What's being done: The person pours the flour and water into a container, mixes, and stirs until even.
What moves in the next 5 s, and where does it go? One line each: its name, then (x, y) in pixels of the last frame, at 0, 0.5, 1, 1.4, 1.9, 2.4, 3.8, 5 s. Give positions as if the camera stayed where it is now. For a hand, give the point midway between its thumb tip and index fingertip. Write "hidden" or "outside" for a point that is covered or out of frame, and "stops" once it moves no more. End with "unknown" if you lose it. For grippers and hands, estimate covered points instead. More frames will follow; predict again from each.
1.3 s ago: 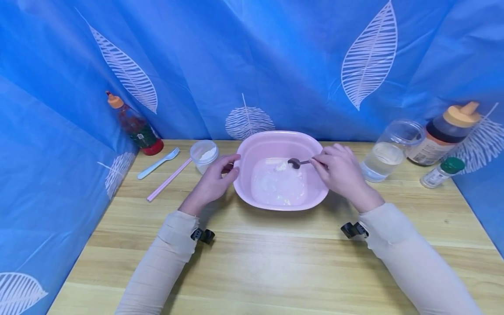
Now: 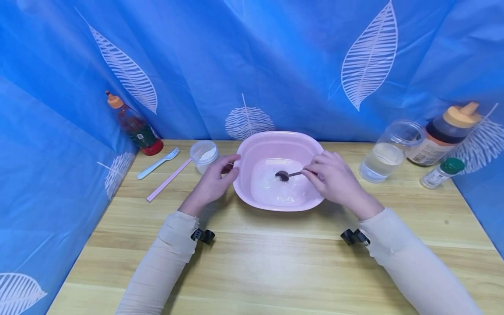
dark metal spoon: (293, 174) (285, 180) (280, 178) (292, 169) (278, 185) (287, 173) (298, 171) (277, 183)
right hand: (304, 174) (298, 178) (291, 177) (302, 170) (290, 185) (298, 176) (308, 173) (291, 184)

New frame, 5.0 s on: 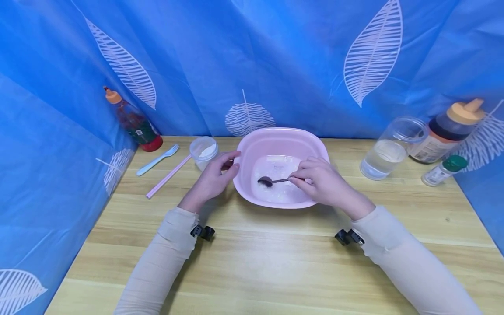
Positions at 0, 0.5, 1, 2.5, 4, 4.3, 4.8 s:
dark metal spoon: (278, 180) (289, 180) (312, 171) (286, 172) (283, 187) (282, 187) (292, 171)
right hand: (291, 181) (303, 176) (323, 165) (299, 173) (297, 186) (297, 185) (304, 174)

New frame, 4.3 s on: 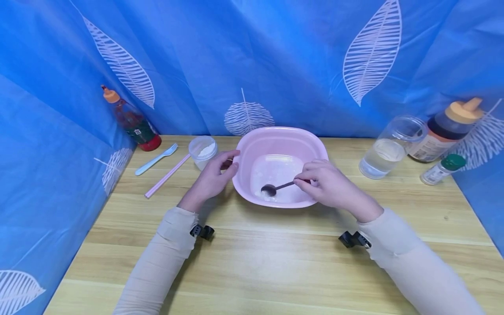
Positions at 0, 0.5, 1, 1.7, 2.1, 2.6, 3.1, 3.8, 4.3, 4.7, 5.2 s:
dark metal spoon: (281, 186) (291, 171) (275, 186) (275, 171) (279, 187) (288, 190) (282, 176) (273, 178) (300, 167) (301, 184) (301, 171)
right hand: (296, 184) (303, 173) (290, 185) (287, 174) (295, 188) (304, 190) (297, 179) (288, 180) (314, 170) (316, 180) (314, 172)

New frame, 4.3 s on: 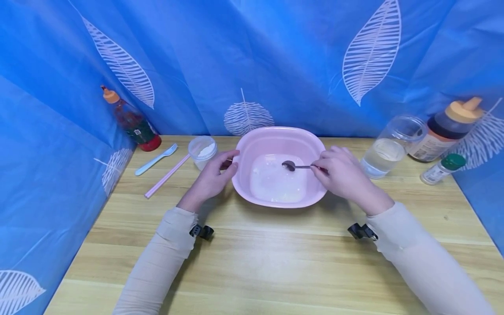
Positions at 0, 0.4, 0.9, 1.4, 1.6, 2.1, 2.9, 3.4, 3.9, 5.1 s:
dark metal spoon: (300, 167) (300, 184) (300, 171) (289, 184) (293, 177) (306, 185) (305, 180) (292, 180) (289, 180) (295, 186)
right hand: (314, 169) (315, 180) (314, 172) (307, 182) (309, 177) (320, 179) (318, 176) (309, 176) (304, 175) (312, 178)

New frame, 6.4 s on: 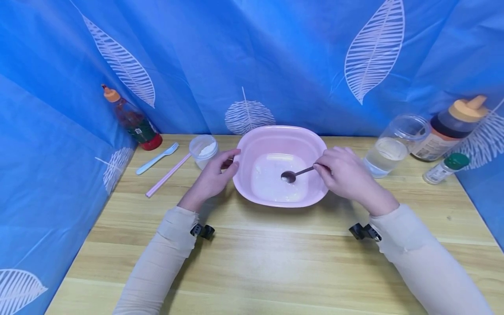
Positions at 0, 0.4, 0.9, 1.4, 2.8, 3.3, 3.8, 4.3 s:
dark metal spoon: (300, 172) (305, 159) (300, 173) (299, 189) (296, 157) (297, 156) (282, 164) (290, 182)
right hand: (316, 168) (321, 158) (317, 170) (314, 182) (309, 158) (308, 158) (297, 166) (308, 181)

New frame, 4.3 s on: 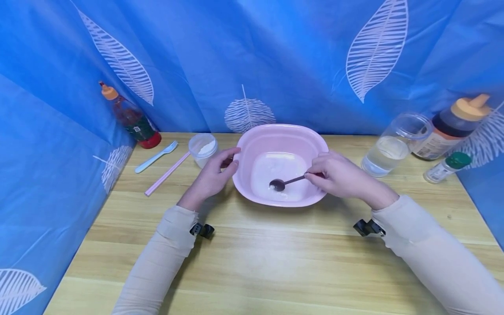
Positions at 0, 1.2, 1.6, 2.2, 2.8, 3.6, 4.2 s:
dark metal spoon: (291, 181) (297, 158) (285, 160) (291, 175) (279, 175) (294, 157) (272, 175)
right hand: (309, 180) (309, 161) (298, 165) (306, 175) (296, 177) (306, 159) (288, 175)

